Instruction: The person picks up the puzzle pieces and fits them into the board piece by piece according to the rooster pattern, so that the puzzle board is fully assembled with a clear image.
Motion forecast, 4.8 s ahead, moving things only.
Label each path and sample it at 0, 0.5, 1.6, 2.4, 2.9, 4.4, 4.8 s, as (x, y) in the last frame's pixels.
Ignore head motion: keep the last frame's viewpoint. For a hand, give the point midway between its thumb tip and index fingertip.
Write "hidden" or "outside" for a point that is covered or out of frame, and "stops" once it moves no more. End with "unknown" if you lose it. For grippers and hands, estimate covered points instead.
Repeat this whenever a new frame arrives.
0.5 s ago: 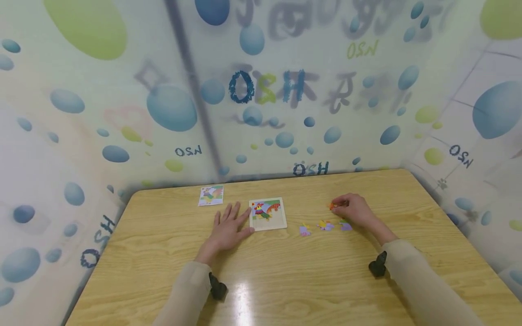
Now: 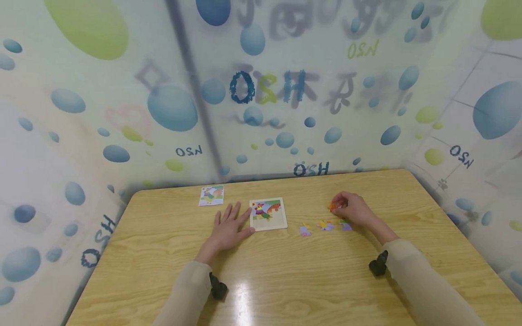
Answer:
orange puzzle piece: (334, 206) (316, 206) (277, 211) stops
right hand: (329, 207) (312, 206) (276, 209) (270, 211) (269, 211) (272, 212) (276, 209)

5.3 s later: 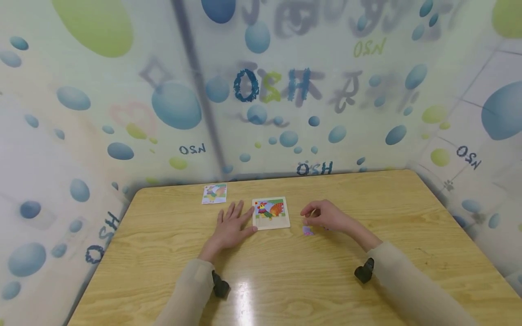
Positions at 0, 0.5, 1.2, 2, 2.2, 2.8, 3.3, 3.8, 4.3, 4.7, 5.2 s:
lavender puzzle piece: (308, 231) (307, 230) (306, 229) (286, 224) (280, 220) (266, 218) (260, 220) stops
right hand: (298, 219) (303, 228) (302, 228) (282, 221) (277, 216) (263, 214) (258, 216) stops

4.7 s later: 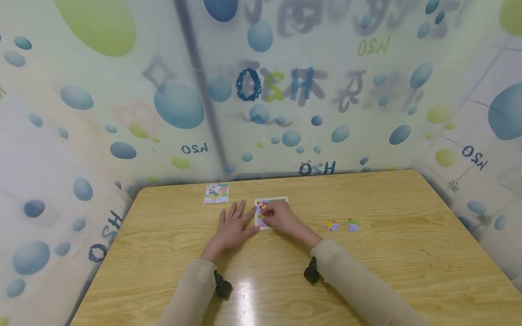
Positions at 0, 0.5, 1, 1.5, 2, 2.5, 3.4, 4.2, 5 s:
right hand: (257, 217) (258, 217) (257, 218) (259, 218) (259, 221) (258, 219) (270, 214) (325, 219) (324, 224)

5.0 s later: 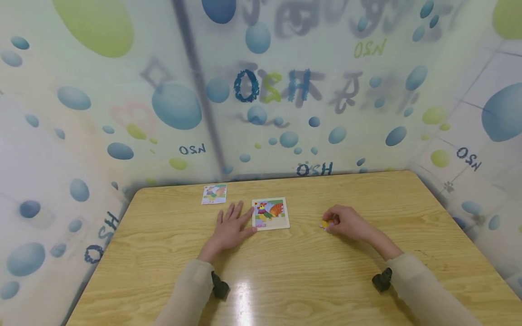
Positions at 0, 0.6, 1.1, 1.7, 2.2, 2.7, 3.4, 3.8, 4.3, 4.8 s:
yellow and lavender puzzle piece: (327, 225) (314, 225) (291, 222) (272, 220) stops
right hand: (321, 225) (308, 222) (284, 219) (266, 218) (265, 220) (263, 221) (263, 222) (263, 222) (282, 213) (322, 210)

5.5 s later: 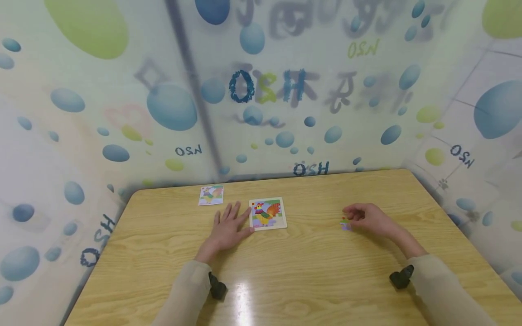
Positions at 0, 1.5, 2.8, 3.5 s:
green and lavender puzzle piece: (347, 225) (308, 220) (277, 220) (275, 220)
right hand: (341, 218) (303, 216) (273, 216) (273, 217)

